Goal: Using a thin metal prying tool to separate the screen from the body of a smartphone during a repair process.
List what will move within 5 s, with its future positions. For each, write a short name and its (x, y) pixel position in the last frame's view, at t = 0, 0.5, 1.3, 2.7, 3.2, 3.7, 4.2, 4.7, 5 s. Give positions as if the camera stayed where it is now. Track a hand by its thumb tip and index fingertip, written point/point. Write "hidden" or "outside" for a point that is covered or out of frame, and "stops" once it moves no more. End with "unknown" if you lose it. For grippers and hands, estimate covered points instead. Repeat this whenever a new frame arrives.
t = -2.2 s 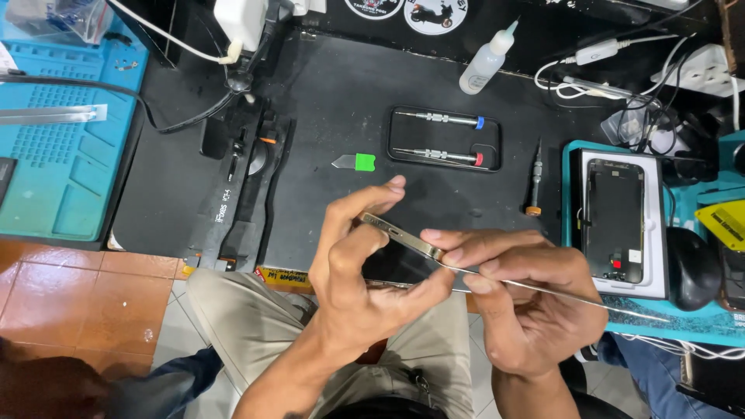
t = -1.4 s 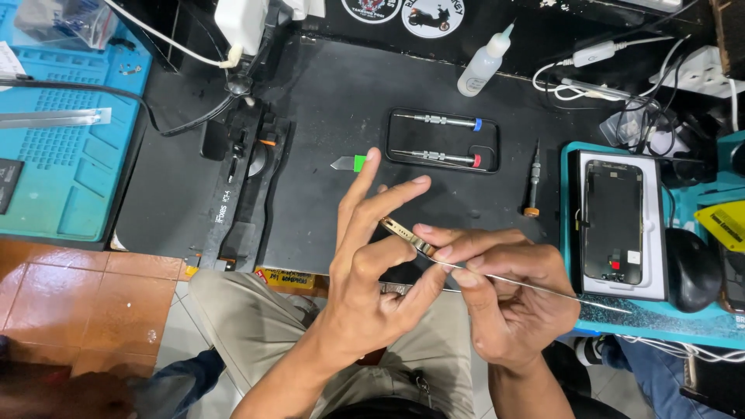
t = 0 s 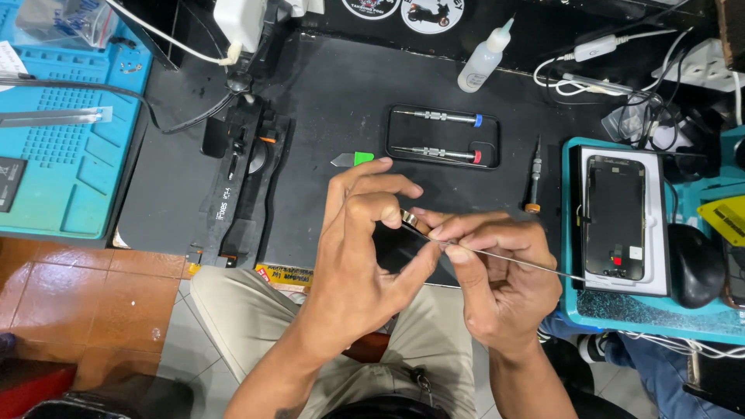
gold smartphone: (407, 228) (415, 224) (393, 208) (384, 215) (384, 215) (387, 215) (388, 218) (395, 221) (398, 223)
thin metal prying tool: (510, 260) (536, 262) (504, 257) (502, 264) (506, 270) (509, 268) (512, 285) (473, 318) (458, 325)
left hand: (439, 236)/(395, 228) (427, 234)/(400, 220) (382, 186)/(344, 194) (367, 193)/(330, 201) (354, 187)/(323, 197) (356, 189)/(325, 199) (356, 190)/(326, 203) (362, 200)/(329, 216) (365, 203)/(331, 220)
right hand: (455, 245)/(468, 243) (461, 245)/(473, 243) (449, 244)/(456, 242) (445, 255)/(454, 247) (456, 259)/(462, 253) (461, 262)/(465, 253) (467, 266)/(475, 264) (453, 270)/(456, 272) (453, 263)/(447, 264)

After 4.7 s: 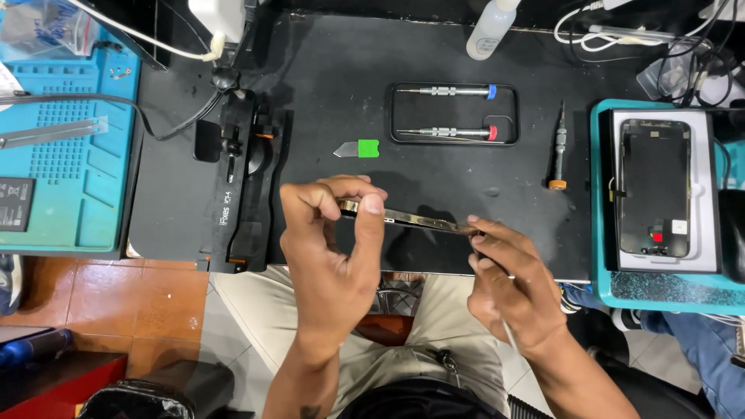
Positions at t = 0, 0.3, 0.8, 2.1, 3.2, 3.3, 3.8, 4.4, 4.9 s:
gold smartphone: (407, 219) (411, 221) (408, 220) (417, 222) (410, 217) (412, 218) (419, 223) stops
thin metal prying tool: (501, 312) (484, 320) (512, 314) (489, 317) (565, 261) (564, 265) (491, 313) (490, 312) (549, 299)
left hand: (370, 199)/(335, 219) (373, 203)/(337, 224) (374, 203)/(338, 225) (383, 201)/(344, 227) (369, 192)/(333, 214) (372, 194)/(336, 216) (383, 206)/(346, 232) (386, 206)/(348, 232) (390, 203)/(352, 227)
right hand: (476, 259)/(479, 264) (476, 253)/(469, 257) (480, 250)/(481, 248) (475, 254)/(477, 248) (493, 245)/(498, 244) (495, 250)/(497, 247) (483, 257)/(484, 249) (479, 252)/(487, 249) (486, 252)/(487, 248)

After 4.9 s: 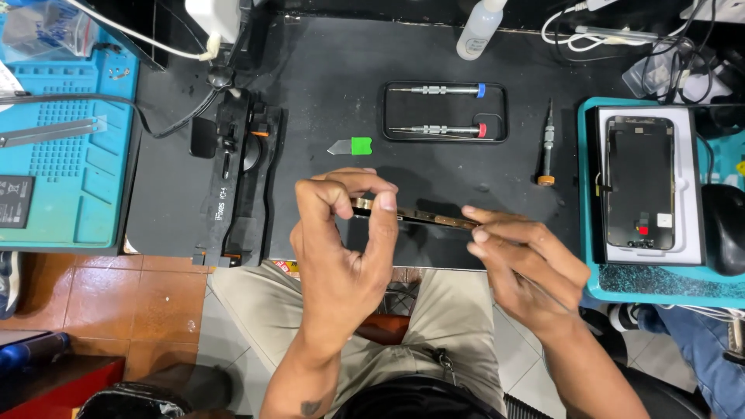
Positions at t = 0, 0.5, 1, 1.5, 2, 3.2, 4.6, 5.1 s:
thin metal prying tool: (538, 291) (553, 276) (530, 291) (514, 298) (521, 298) (557, 264) (554, 247) (554, 247)
left hand: (381, 196)/(345, 220) (399, 204)/(360, 229) (390, 200)/(354, 222) (386, 198)/(350, 221) (383, 193)/(347, 218) (378, 192)/(340, 215) (379, 196)/(342, 218) (377, 199)/(340, 219)
right hand: (477, 246)/(477, 243) (471, 244)/(486, 245) (473, 238)/(483, 247) (482, 246)/(482, 248) (483, 243)/(486, 241) (489, 241)/(503, 242) stops

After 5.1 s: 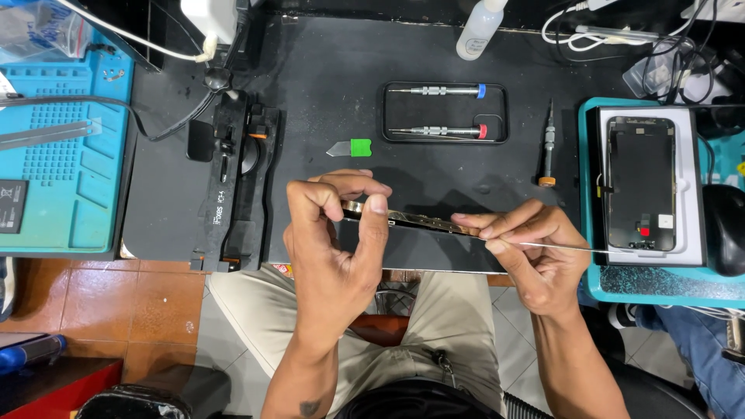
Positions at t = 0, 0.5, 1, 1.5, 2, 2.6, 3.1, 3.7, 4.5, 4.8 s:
gold smartphone: (411, 220) (412, 222) (416, 231) (424, 232) (424, 239) (440, 263) (444, 266) (436, 234) (483, 263) (481, 262)
thin metal prying tool: (552, 247) (552, 247) (557, 273) (564, 282) (553, 290) (559, 316) (574, 345) (542, 303) (593, 387) (594, 384)
left hand: (373, 200)/(336, 220) (374, 200)/(338, 222) (393, 219)/(342, 234) (456, 252)/(368, 235) (472, 257)/(386, 234) (492, 282)/(389, 269) (482, 294)/(374, 268) (456, 231)/(369, 231) (527, 279)/(458, 274) (541, 283)/(463, 271)
right hand: (492, 241)/(505, 241) (493, 242)/(505, 242) (496, 257)/(507, 256) (499, 261)/(513, 262) (495, 269)/(508, 268) (510, 282)/(530, 278) (518, 295)/(535, 302) (495, 262)/(514, 269) (511, 355)/(538, 339) (526, 349)/(534, 331)

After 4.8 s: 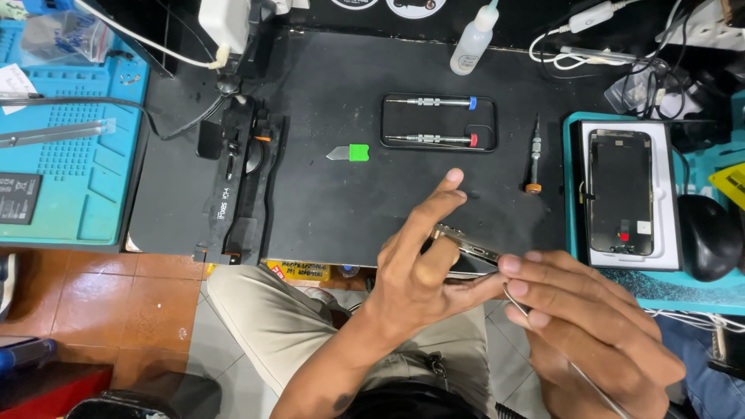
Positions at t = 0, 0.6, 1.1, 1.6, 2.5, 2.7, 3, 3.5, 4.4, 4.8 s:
gold smartphone: (466, 248) (489, 258) (492, 248) (488, 245) (424, 228) (427, 228) (427, 219) (414, 217) (414, 207) (414, 205)
thin metal prying tool: (566, 358) (603, 334) (608, 264) (611, 256) (555, 287) (554, 288) (561, 274) (551, 263) (491, 297) (513, 284)
left hand: (520, 269)/(448, 255) (540, 290)/(473, 259) (547, 267)/(480, 259) (550, 266)/(481, 220) (460, 265)/(449, 201) (489, 266)/(445, 200) (460, 258)/(449, 191) (416, 212)/(406, 174) (411, 205)/(402, 190) (406, 204)/(400, 189)
right hand: (506, 330)/(513, 312) (516, 303)/(540, 286) (508, 266)/(512, 254) (509, 255)/(508, 251) (496, 263)/(512, 267) (502, 259)/(518, 267) (501, 242)/(522, 251) (476, 232)/(499, 237) (470, 226)/(475, 234) (468, 218)/(483, 231)

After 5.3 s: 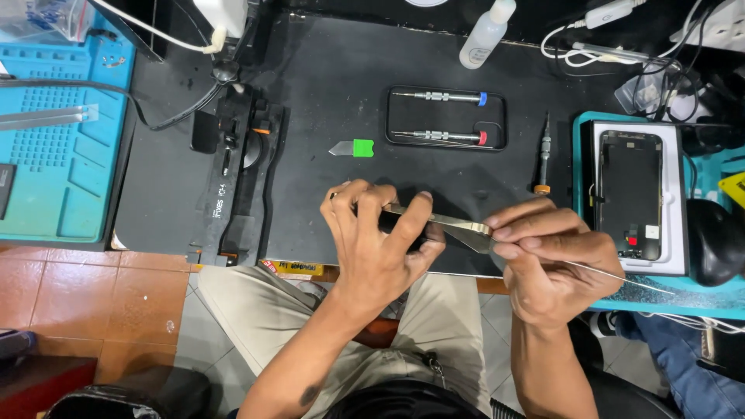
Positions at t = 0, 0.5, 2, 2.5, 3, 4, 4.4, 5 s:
gold smartphone: (435, 223) (425, 221) (436, 223) (439, 229) (448, 234) (421, 217) stops
thin metal prying tool: (580, 265) (600, 244) (600, 279) (590, 284) (611, 277) (581, 220) (579, 216) (562, 210)
left hand: (424, 218)/(425, 198) (415, 228)/(444, 207) (439, 221)/(414, 173) (439, 226)/(423, 188) (431, 226)/(440, 197) (393, 207)/(446, 204) (391, 211)/(449, 204) (409, 207)/(456, 207)
right hand: (494, 244)/(520, 246) (508, 247)/(524, 241) (514, 251)/(538, 249) (506, 250)/(528, 252) (516, 255)/(544, 255) (501, 238)/(519, 244) (495, 234)/(510, 235) (478, 229)/(491, 229)

